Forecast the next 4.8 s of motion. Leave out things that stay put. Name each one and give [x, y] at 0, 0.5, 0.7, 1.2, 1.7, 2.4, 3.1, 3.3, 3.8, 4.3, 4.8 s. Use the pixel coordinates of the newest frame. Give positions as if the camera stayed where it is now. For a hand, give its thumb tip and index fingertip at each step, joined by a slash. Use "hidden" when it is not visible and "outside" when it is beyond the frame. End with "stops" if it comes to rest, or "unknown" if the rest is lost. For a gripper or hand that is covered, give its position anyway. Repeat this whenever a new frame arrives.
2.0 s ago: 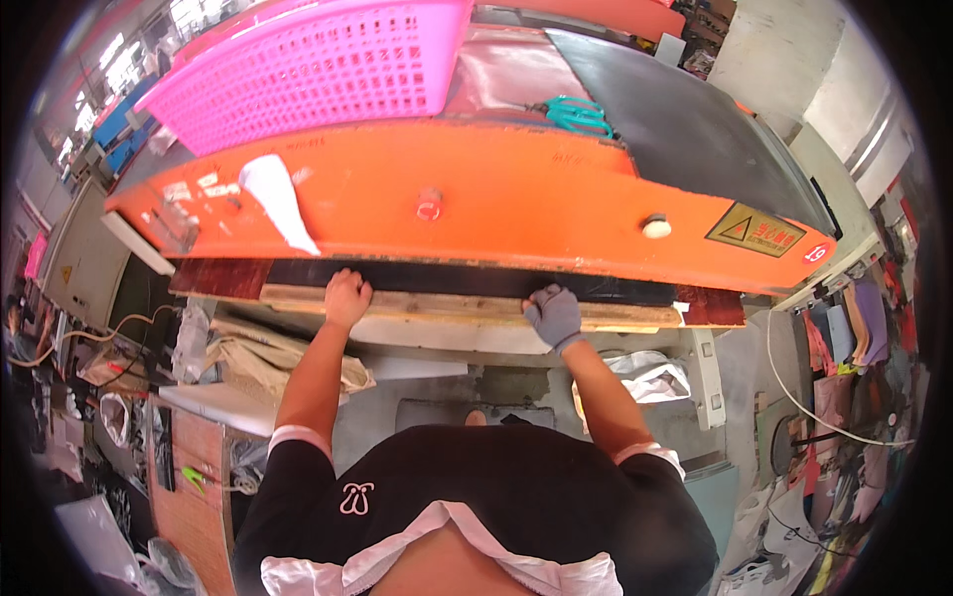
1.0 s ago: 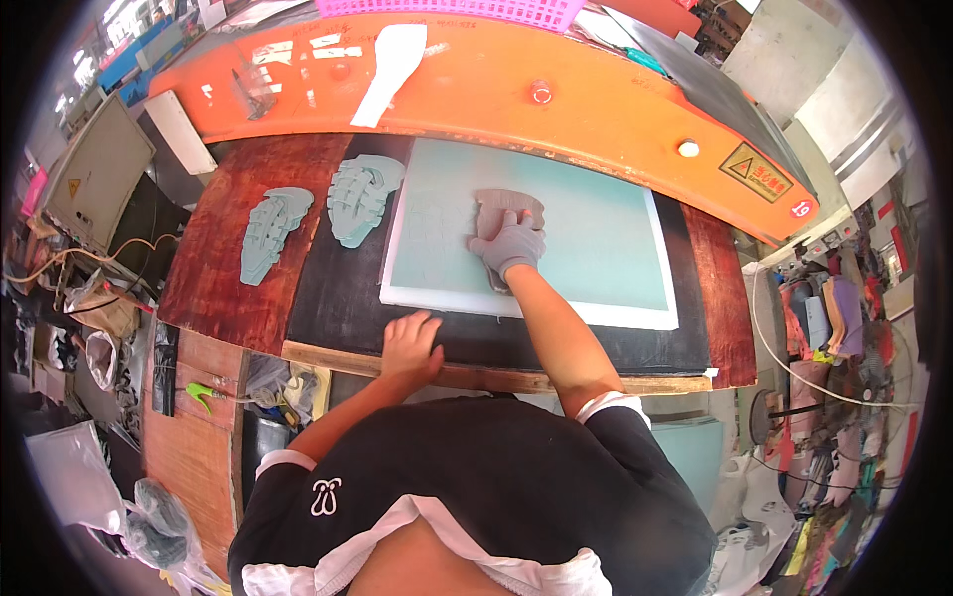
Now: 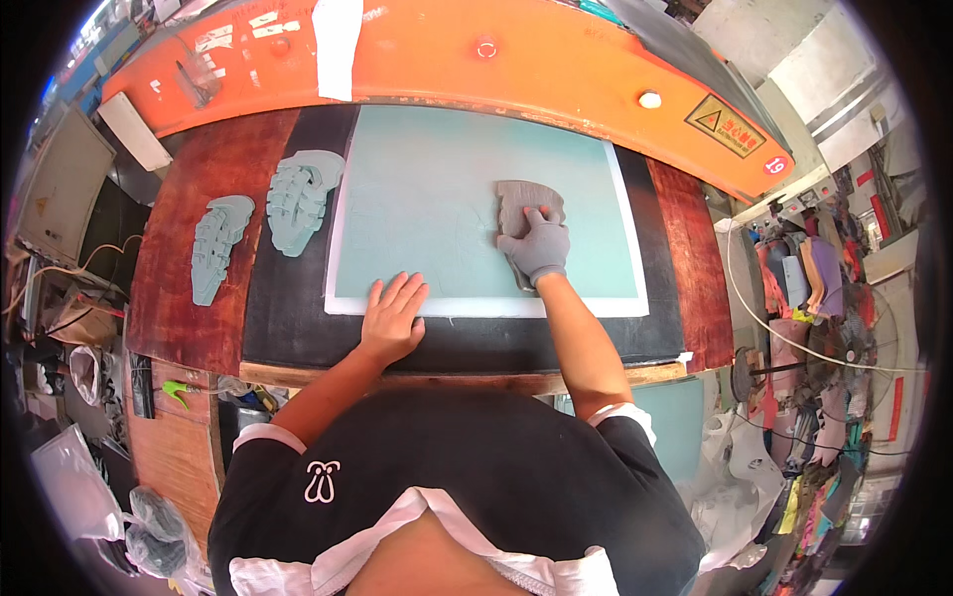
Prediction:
black sliding press table with wooden edge: [469, 235] [469, 235] [476, 206] [488, 150] [491, 149] [487, 152] [480, 225] stops
brown shield-shaped cutting die: [530, 228] [526, 190] [526, 190] [526, 190] [526, 190] [526, 190] [527, 207] [529, 217] [520, 221] [524, 217] [570, 226]
left hand: [417, 320]/[423, 288] [428, 313]/[431, 278] [426, 276]/[429, 241] [460, 182]/[450, 183] [455, 150]/[445, 150] [462, 205]/[444, 205] [482, 309]/[487, 274] [483, 317]/[489, 283] [477, 319]/[484, 284] stops
right hand: [502, 241]/[530, 212] [557, 301]/[572, 291] [547, 310]/[554, 309] [629, 124]/[621, 132] [551, 163]/[559, 165] [561, 206]/[565, 216] [494, 222]/[531, 190] [506, 225]/[535, 203] [490, 236]/[529, 204] [510, 221]/[536, 196] [555, 237]/[581, 212]

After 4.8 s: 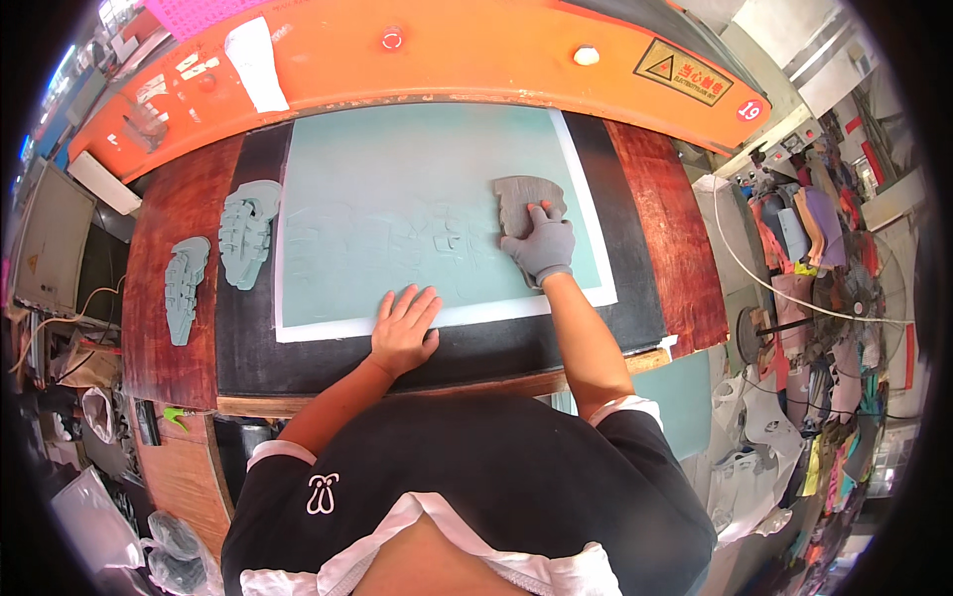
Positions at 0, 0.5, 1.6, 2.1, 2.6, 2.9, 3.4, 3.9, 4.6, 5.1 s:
black sliding press table with wooden edge: [432, 235] [432, 235] [437, 248] [428, 225] [425, 241] [430, 249] [441, 280] [450, 349] [425, 357] [425, 357]
brown shield-shaped cutting die: [530, 221] [537, 223] [526, 205] [526, 205] [526, 205] [526, 205] [526, 205] [560, 287] [596, 374] [655, 412]
large teal sheet: [435, 209] [435, 209] [435, 209] [435, 209] [435, 209] [435, 209] [435, 209] [435, 209] [438, 321] [441, 324]
left hand: [431, 331]/[436, 303] [431, 329]/[436, 300] [433, 309]/[431, 281] [415, 283]/[400, 286] [408, 268]/[395, 272] [413, 292]/[398, 298] [439, 392]/[423, 390] [466, 498]/[461, 489] [464, 499]/[468, 477] [359, 523]/[344, 516]
right hand: [507, 240]/[535, 208] [514, 240]/[544, 210] [537, 340]/[544, 345] [577, 197]/[569, 204] [514, 249]/[524, 250] [522, 281]/[530, 276] [546, 368]/[552, 369] [542, 386]/[582, 352] [593, 428]/[610, 391] [645, 415]/[671, 392]

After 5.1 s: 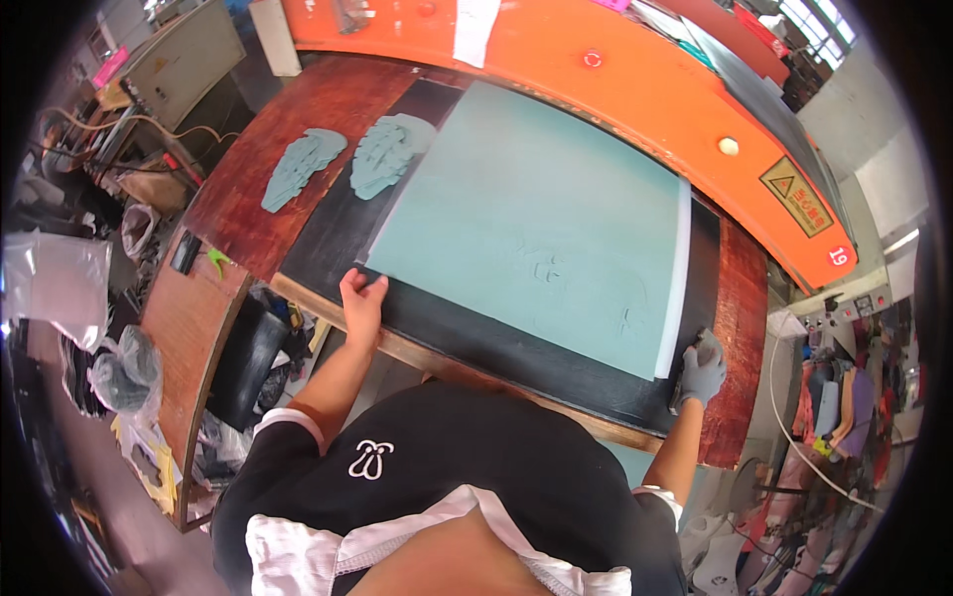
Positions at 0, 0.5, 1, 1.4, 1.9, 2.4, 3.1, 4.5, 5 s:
bunch of teal cut-out pieces: hidden [422, 235] [506, 160] [575, 74] [476, 229] [498, 220] [620, 122] [698, 154] [615, 298]
left hand: [386, 278]/[373, 271] [412, 251]/[426, 252] [419, 266]/[437, 279] [414, 269]/[431, 280] [459, 288]/[479, 293] [464, 291]/[477, 294] [468, 298]/[485, 300] [519, 312]/[533, 320] [582, 342]/[591, 346]
right hand: [687, 350]/[712, 347] [438, 266]/[439, 232] [540, 137]/[539, 147] [586, 66]/[585, 71] [483, 281]/[478, 264] [523, 220]/[530, 232] [629, 137]/[632, 137] [731, 162]/[723, 165] [607, 350]/[613, 324]

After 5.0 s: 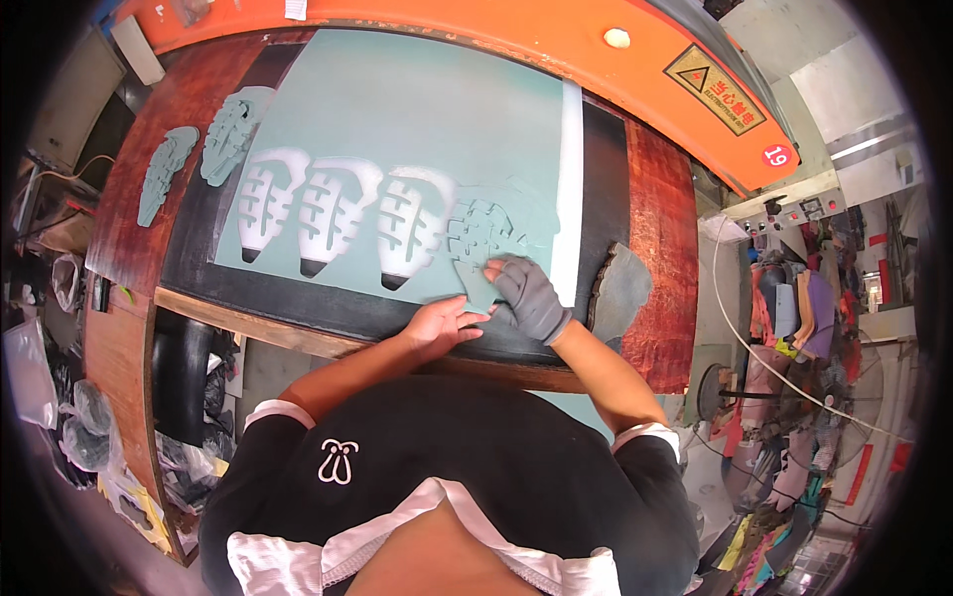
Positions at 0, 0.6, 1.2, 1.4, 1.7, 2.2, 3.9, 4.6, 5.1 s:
large teal sheet: [417, 161] [410, 162] [414, 159] [394, 152] [394, 152] [394, 152] [415, 158] [401, 195] [416, 194]
bunch of teal cut-out pieces: [482, 246] [549, 133] [634, 62] [607, 125] [497, 204] [284, 197] [164, 169] stops
left hand: [463, 298]/[477, 298] [465, 299]/[479, 301] [478, 321]/[489, 325] [468, 315]/[475, 293] [479, 232]/[446, 146] [278, 218]/[263, 179] [244, 240]/[245, 230] [240, 247]/[227, 220] [289, 225]/[274, 196]
right hand: [491, 304]/[492, 274] [585, 114]/[575, 122] [671, 58]/[655, 61] [656, 92]/[637, 101] [534, 170]/[507, 164] [301, 168]/[299, 147] [569, 294]/[569, 301] [548, 298]/[568, 282] [530, 267]/[550, 248]

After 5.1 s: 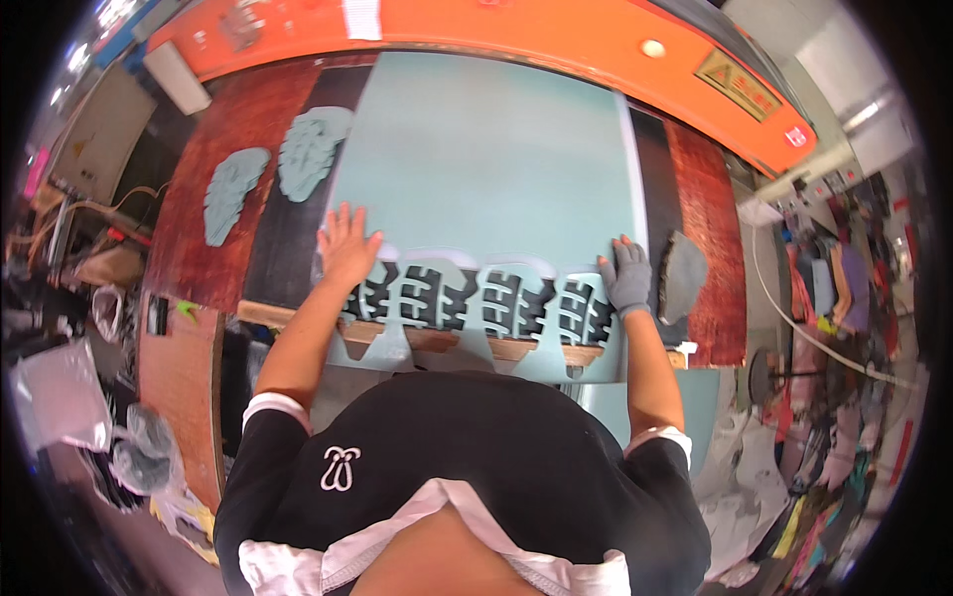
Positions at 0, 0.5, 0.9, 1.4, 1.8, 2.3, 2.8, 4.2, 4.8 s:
brown shield-shaped cutting die: [682, 276] [684, 272] [682, 272] [410, 180] [362, 163] [365, 162] [370, 164] [369, 181] [369, 181]
left hand: [378, 237]/[358, 210] [371, 250]/[356, 222] [357, 253]/[346, 229] [350, 268]/[344, 246] [357, 274]/[350, 247] [354, 254]/[355, 233] [352, 259]/[352, 235] [325, 307]/[321, 314] [324, 279]/[317, 292]
right hand: [606, 261]/[620, 242] [655, 270]/[692, 265] [675, 256]/[695, 252] [427, 187]/[458, 156] [364, 179]/[405, 151] [369, 188]/[405, 155] [384, 182]/[417, 153] [587, 332]/[593, 330] [589, 302]/[593, 300]

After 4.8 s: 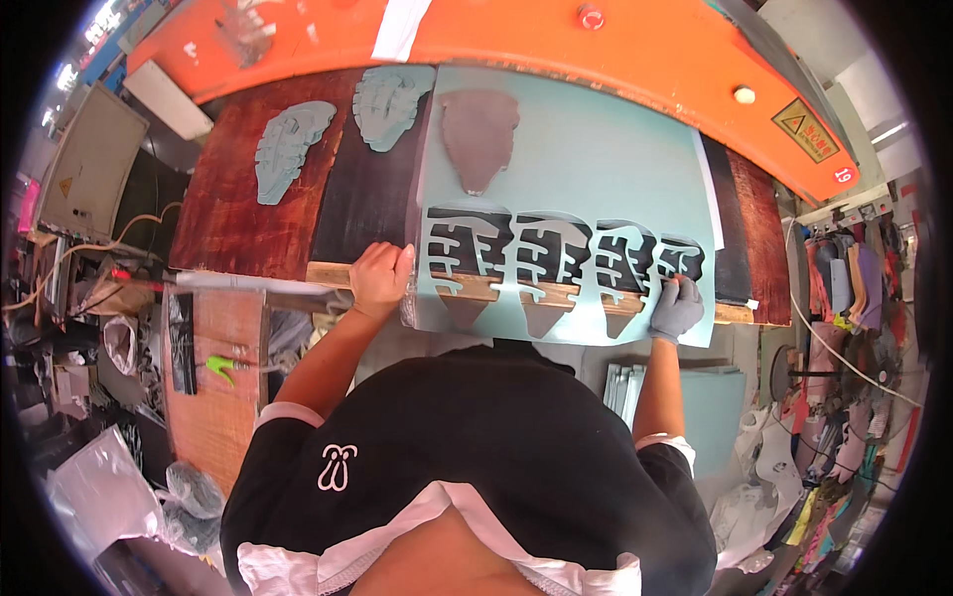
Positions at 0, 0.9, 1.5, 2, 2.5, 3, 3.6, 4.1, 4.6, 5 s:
black sliding press table with wooden edge: [543, 156] [535, 232] [540, 206] [527, 193] [523, 170] stops
brown shield-shaped cutting die: [478, 136] [478, 136] [478, 136] [478, 136] [456, 143] [456, 139] [525, 129] [530, 145] stops
left hand: [409, 249]/[397, 266] [374, 234]/[367, 250] [389, 227]/[382, 242] [401, 266]/[389, 287] [405, 246]/[398, 222] [427, 215]/[423, 189] [424, 213]/[423, 189] [424, 210]/[424, 186] stops
right hand: [673, 280]/[674, 279] [700, 243]/[701, 242] [695, 254]/[694, 263] [706, 283]/[706, 287] [436, 183]/[471, 150] [433, 174]/[469, 142] [510, 154]/[534, 134] [509, 180]/[537, 151] stops

